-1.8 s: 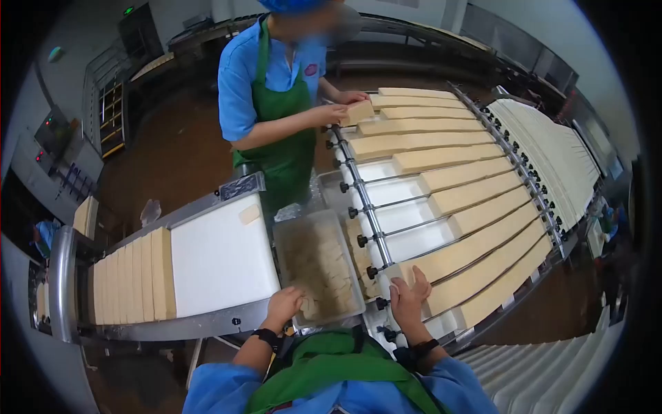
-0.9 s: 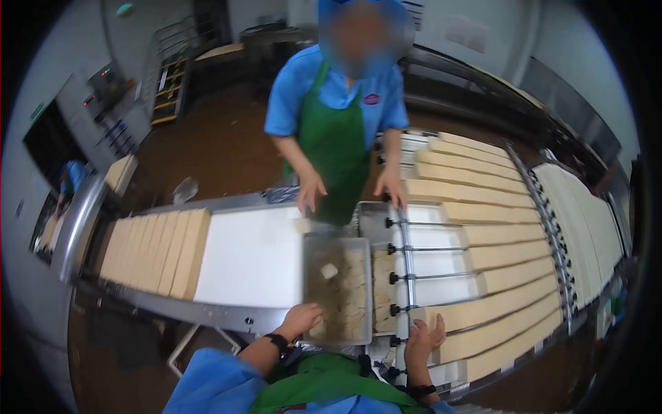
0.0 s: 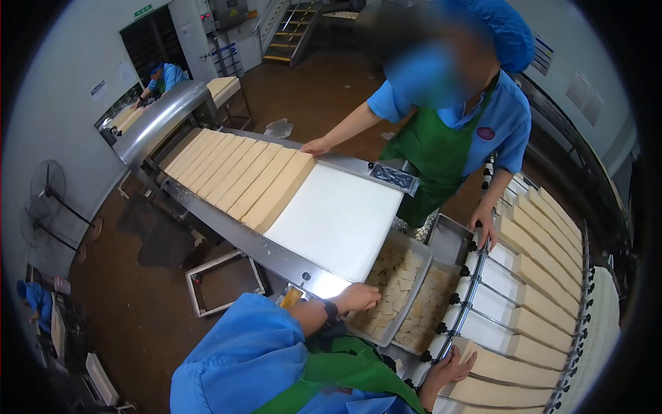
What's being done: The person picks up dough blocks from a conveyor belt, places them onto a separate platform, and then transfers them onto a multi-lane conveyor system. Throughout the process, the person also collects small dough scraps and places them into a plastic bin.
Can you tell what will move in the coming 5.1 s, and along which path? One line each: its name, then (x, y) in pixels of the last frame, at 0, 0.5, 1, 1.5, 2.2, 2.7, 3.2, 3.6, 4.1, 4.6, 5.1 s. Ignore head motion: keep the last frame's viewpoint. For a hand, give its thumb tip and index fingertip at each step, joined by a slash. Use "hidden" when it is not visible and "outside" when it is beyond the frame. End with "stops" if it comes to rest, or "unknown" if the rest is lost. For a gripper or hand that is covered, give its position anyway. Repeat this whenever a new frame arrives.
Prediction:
long beige dough block: (262, 183) (262, 183) (262, 183) (262, 183) (262, 183) (262, 183) (262, 183) (262, 183) (262, 183) (281, 172) (367, 218)
left hand: (374, 303)/(374, 301) (374, 302)/(373, 300) (374, 304)/(374, 301) (376, 303)/(377, 301) (376, 303)/(378, 301) (376, 303)/(377, 302) (373, 301)/(378, 301) (296, 244)/(283, 229) (278, 232)/(261, 214) (281, 237)/(264, 216) (321, 254)/(319, 229)
right hand: (452, 354)/(455, 349) (451, 358)/(458, 349) (455, 358)/(460, 351) (447, 362)/(455, 351) (448, 359)/(453, 351) (447, 359)/(453, 350) (457, 342)/(466, 333) (413, 296)/(420, 283) (329, 220)/(344, 207) (301, 168)/(316, 158) (387, 213)/(415, 219)

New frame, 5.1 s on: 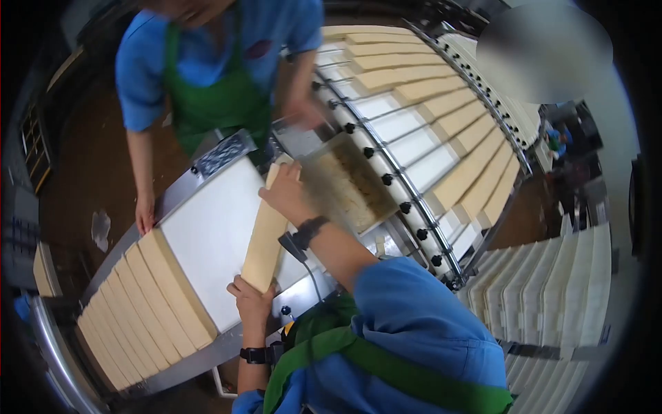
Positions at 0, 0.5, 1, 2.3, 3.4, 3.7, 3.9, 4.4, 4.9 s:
long beige dough block: (268, 227) (407, 182) (439, 162) (451, 155) stops
long beige dough block: (157, 298) (157, 298) (157, 298) (157, 298) (301, 215) (387, 170) (397, 155) (428, 139) (434, 137)
left hand: (272, 288)/(241, 275) (401, 212)/(390, 178) (419, 183)/(420, 163) (212, 317)/(188, 330) (288, 273)/(256, 257) (367, 208)/(349, 177) (386, 179)/(378, 153) (397, 156)/(392, 136) (334, 258)/(332, 256)
right hand: (262, 191)/(286, 166) (436, 156)/(447, 158) (423, 166)/(429, 149) (192, 258)/(185, 232) (310, 181)/(333, 162) (415, 137)/(430, 138) (426, 132)/(434, 134) (402, 152)/(403, 135) (370, 170)/(362, 155)

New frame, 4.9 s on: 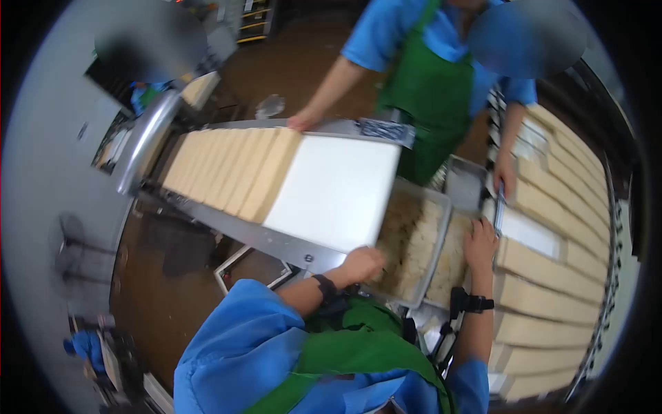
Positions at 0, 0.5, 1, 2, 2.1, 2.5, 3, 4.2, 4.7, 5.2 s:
long beige dough block: (249, 173) (249, 173) (249, 173) (249, 173) (249, 173) (249, 173) (249, 173) (279, 167) (389, 196) (528, 220)
left hand: (377, 269)/(378, 265) (381, 266)/(377, 265) (380, 266)/(376, 265) (381, 265)/(377, 265) (383, 264)/(378, 264) (381, 265)/(380, 265) (373, 267)/(379, 265) (280, 219)/(258, 201) (340, 232)/(336, 201) (482, 219)/(493, 192)
right hand: (469, 238)/(474, 221) (466, 235)/(471, 225) (466, 234)/(472, 223) (470, 232)/(470, 231) (470, 232)/(471, 231) (471, 230)/(472, 229) (469, 230)/(471, 231) (295, 147)/(311, 134) (421, 188)/(451, 190) (548, 229)/(554, 243)

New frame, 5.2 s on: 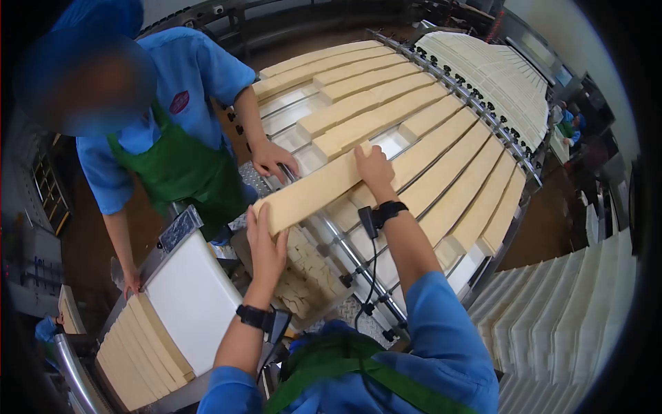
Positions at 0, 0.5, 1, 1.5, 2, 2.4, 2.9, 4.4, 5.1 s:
long beige dough block: (312, 193) (370, 151) (347, 171) hidden hidden hidden hidden hidden hidden
long beige dough block: (148, 345) (148, 345) (148, 345) (148, 345) (151, 342) (162, 335) (252, 298) (470, 285) (470, 284)
left hand: (283, 231)/(267, 205) (323, 185)/(322, 166) (264, 308)/(261, 303) (183, 367)/(172, 378) (187, 364)/(169, 371) (190, 361)/(170, 361) (239, 336)/(217, 316) (423, 327)/(433, 325) (280, 316)/(279, 309)
right hand: (356, 153)/(376, 151) (364, 166)/(380, 149) (302, 289)/(303, 284) (196, 343)/(196, 340) (138, 322)/(131, 304) (153, 301)/(154, 276) (282, 256)/(313, 238) (479, 243)/(495, 236) (339, 291)/(344, 264)

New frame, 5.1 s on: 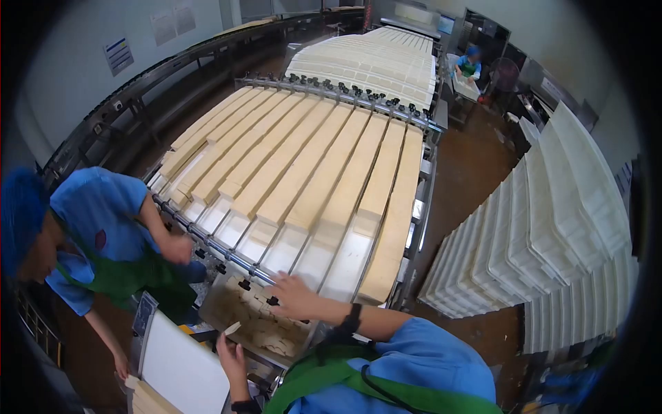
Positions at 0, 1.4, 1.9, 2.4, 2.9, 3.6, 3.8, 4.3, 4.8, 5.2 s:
long beige dough block: outside outside (166, 413) (168, 403) (185, 353) (331, 286) (335, 275) (342, 260) (333, 262) (320, 270)
small dough scrap: hidden hidden hidden hidden hidden (315, 334) (320, 323) (329, 305) (276, 313) hidden
left hand: (239, 349)/(235, 343) outside outside outside (216, 381)/(187, 370) (316, 343)/(317, 318) (322, 333)/(323, 309) (333, 317)/(337, 294) (281, 323)/(285, 303) (232, 359)/(230, 353)
right hand: (272, 310)/(267, 287) (194, 363)/(196, 359) (150, 399)/(138, 385) (154, 376)/(146, 354) (212, 302)/(222, 276) (356, 227)/(367, 225) (362, 219)/(372, 215) (366, 222)/(369, 204) (333, 300)/(320, 282) (296, 303)/(280, 287)

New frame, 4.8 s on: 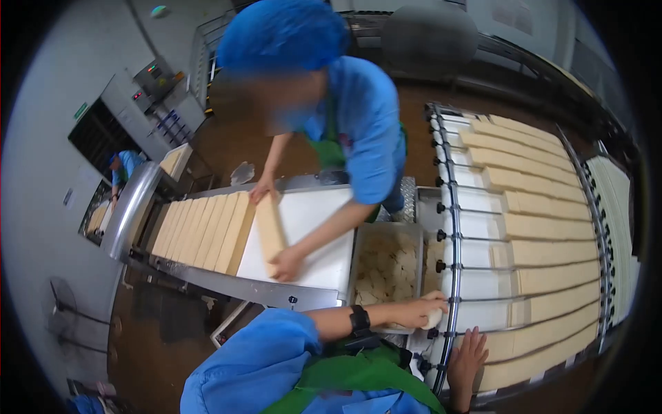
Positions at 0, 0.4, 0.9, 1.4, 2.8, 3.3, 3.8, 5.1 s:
long beige dough block: (236, 233) (236, 233) (236, 233) (236, 233) (236, 233) (262, 236) (349, 249) (498, 317)
left hand: (423, 319)/(445, 315) (357, 283)/(361, 279) (352, 289)/(355, 287) (351, 289)/(355, 287) (256, 265)/(238, 262) (257, 269)/(237, 259) (308, 274)/(300, 250) (454, 326)/(472, 309)
right hand: (456, 351)/(469, 333) (446, 323)/(456, 301) (426, 287)/(433, 276) (426, 289)/(433, 278) (282, 224)/(291, 207) (258, 207)/(270, 192) (365, 227)/(398, 224) (498, 308)/(508, 301)

